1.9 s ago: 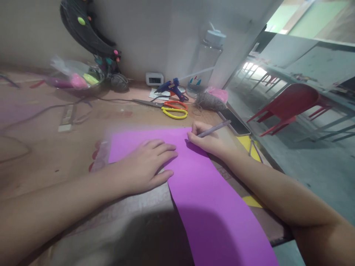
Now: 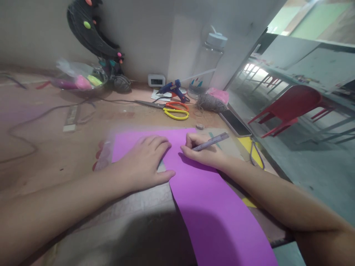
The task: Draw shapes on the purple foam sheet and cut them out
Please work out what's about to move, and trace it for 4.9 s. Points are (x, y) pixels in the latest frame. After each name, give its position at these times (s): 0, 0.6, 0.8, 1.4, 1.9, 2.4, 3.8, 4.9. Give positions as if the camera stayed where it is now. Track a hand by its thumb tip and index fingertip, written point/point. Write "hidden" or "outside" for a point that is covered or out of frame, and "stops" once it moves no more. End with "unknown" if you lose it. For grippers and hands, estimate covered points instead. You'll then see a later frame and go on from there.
grey mechanical pencil: (207, 144) (222, 124) (231, 117) (208, 130) (195, 171) (198, 164) (202, 157) (206, 133)
left hand: (172, 172)/(171, 147) (173, 172)/(171, 147) (173, 170)/(171, 147) (172, 170)/(171, 148) (174, 170)/(170, 144) (173, 170)/(171, 144) (174, 170)/(175, 161) (173, 166)/(173, 159)
right hand: (181, 149)/(192, 150) (193, 121)/(198, 123) (199, 117)/(203, 117) (198, 128)/(199, 128) (179, 160)/(178, 162) (182, 155)/(181, 159) (188, 147)/(188, 151) (196, 128)/(197, 129)

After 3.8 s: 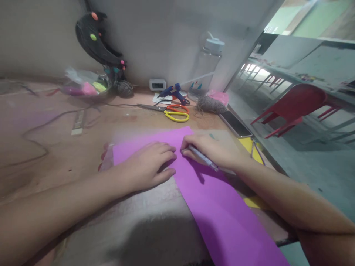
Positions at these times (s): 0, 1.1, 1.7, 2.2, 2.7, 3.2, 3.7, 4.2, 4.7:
purple foam sheet: (202, 183) (203, 177) (201, 173) (200, 181) (197, 180) stops
grey mechanical pencil: (202, 157) (205, 134) (206, 125) (205, 138) (189, 138) (194, 135) stops
left hand: (175, 170)/(176, 162) (173, 166)/(174, 159) (166, 152)/(162, 134) (174, 153)/(173, 146) (176, 157)/(165, 162) (168, 152)/(173, 154) stops
right hand: (188, 148)/(187, 151) (196, 129)/(197, 130) (201, 113)/(189, 118) (180, 140)/(186, 142) (206, 109)/(197, 129) (215, 109)/(215, 126) (214, 108)/(213, 128) (213, 107)/(213, 128) (212, 111)/(214, 127)

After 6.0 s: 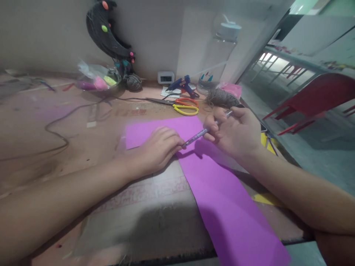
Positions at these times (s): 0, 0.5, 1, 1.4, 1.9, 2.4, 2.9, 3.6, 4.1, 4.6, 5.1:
grey mechanical pencil: (206, 129) (212, 136) (231, 118) (229, 119) (223, 126) (222, 123) (222, 125) (222, 127) (222, 129) (221, 132) (222, 129)
left hand: (180, 146)/(183, 150) (184, 149)/(179, 149) (184, 163)/(182, 139) (183, 161)/(184, 142) stops
right hand: (229, 102)/(227, 121) (202, 124)/(197, 140) (205, 117)/(208, 120) (212, 109)/(201, 112) (199, 124)/(206, 127) (202, 124)/(211, 128) (201, 123)/(209, 128) (200, 126)/(209, 130) (199, 128)/(208, 132) (197, 131)/(208, 134) (199, 128)/(207, 133)

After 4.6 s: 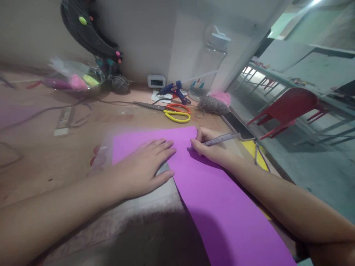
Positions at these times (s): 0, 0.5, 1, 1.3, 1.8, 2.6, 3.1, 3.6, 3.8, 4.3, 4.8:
grey mechanical pencil: (215, 141) (215, 138) (214, 141) (214, 142) (220, 134) (217, 137) (223, 127) (193, 119) stops
right hand: (190, 140)/(201, 143) (192, 137)/(200, 141) (190, 140)/(199, 145) (189, 142)/(199, 145) (194, 132)/(203, 138) (190, 135)/(199, 140) (196, 125)/(200, 126) (176, 122)/(182, 122) stops

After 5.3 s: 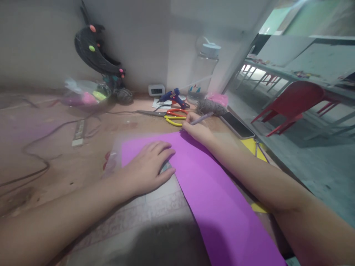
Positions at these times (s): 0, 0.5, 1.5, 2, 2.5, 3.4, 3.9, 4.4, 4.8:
grey mechanical pencil: (197, 120) (195, 122) (204, 113) (209, 125) (202, 131) (190, 142) (191, 141) (210, 123) (214, 120)
small eraser: hidden hidden hidden (197, 127) hidden hidden hidden (204, 124) hidden
right hand: (184, 124)/(188, 124) (180, 124)/(186, 127) (184, 117)/(189, 119) (198, 123)/(197, 124) unknown

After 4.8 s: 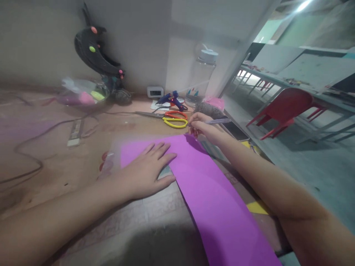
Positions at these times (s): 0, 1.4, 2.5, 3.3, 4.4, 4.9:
grey mechanical pencil: (211, 123) hidden (210, 144) (213, 135) (206, 126) (189, 140)

